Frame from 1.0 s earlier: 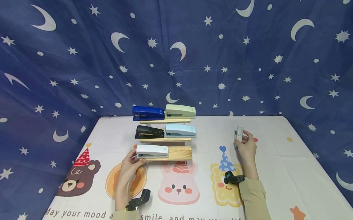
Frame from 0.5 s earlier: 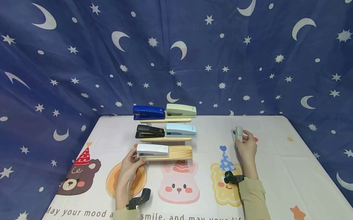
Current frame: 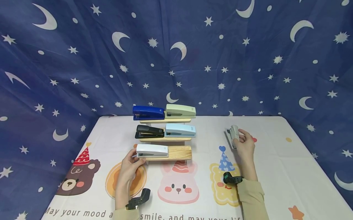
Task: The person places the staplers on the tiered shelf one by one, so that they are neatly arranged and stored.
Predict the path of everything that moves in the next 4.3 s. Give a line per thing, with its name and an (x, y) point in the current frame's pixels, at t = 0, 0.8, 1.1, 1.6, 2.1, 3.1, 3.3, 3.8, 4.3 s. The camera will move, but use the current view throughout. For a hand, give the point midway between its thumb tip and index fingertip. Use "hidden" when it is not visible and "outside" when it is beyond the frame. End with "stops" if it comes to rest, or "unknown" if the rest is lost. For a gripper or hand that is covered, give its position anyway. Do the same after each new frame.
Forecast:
gray stapler: (233, 136) (233, 130) (231, 129) (222, 130) (210, 134) (189, 146) (185, 148) (182, 151) (181, 150)
right hand: (238, 134) (237, 129) (236, 128) (228, 129) (216, 133) (193, 145) (188, 147) (184, 149) (183, 148)

